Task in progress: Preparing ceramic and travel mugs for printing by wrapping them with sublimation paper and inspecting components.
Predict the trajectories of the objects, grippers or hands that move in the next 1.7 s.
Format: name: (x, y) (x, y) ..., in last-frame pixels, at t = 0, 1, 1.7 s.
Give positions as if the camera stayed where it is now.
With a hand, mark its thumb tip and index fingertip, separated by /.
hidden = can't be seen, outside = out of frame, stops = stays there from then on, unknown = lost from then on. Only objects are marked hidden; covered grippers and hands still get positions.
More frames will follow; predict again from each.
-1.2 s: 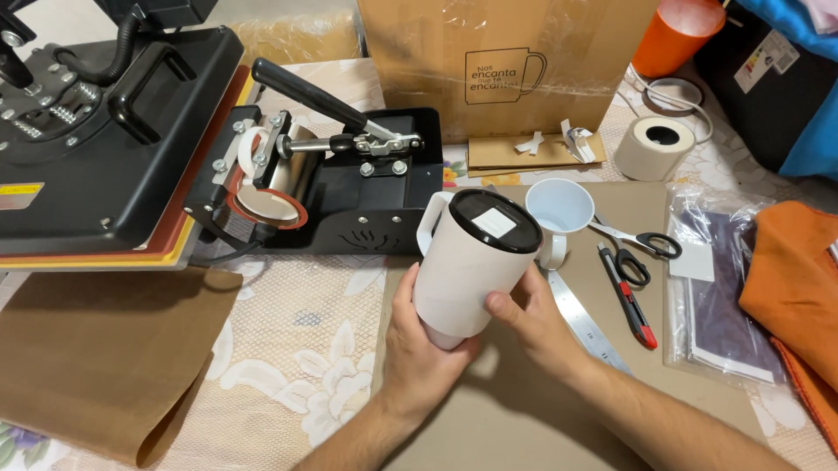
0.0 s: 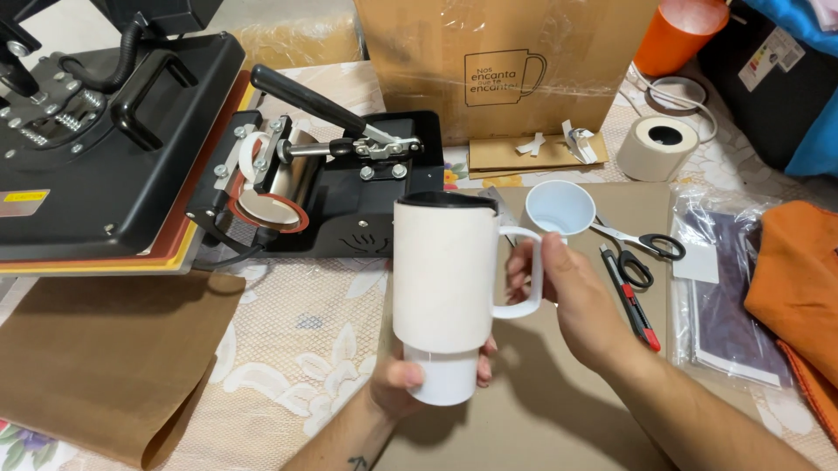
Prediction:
white travel mug with black lid: (444, 294) (465, 291) (445, 304)
left hand: (425, 374)/(487, 311) (482, 302)/(448, 243) (423, 327)/(443, 250)
right hand: (548, 235)/(505, 263) (515, 276)/(524, 311) (544, 343)/(507, 323)

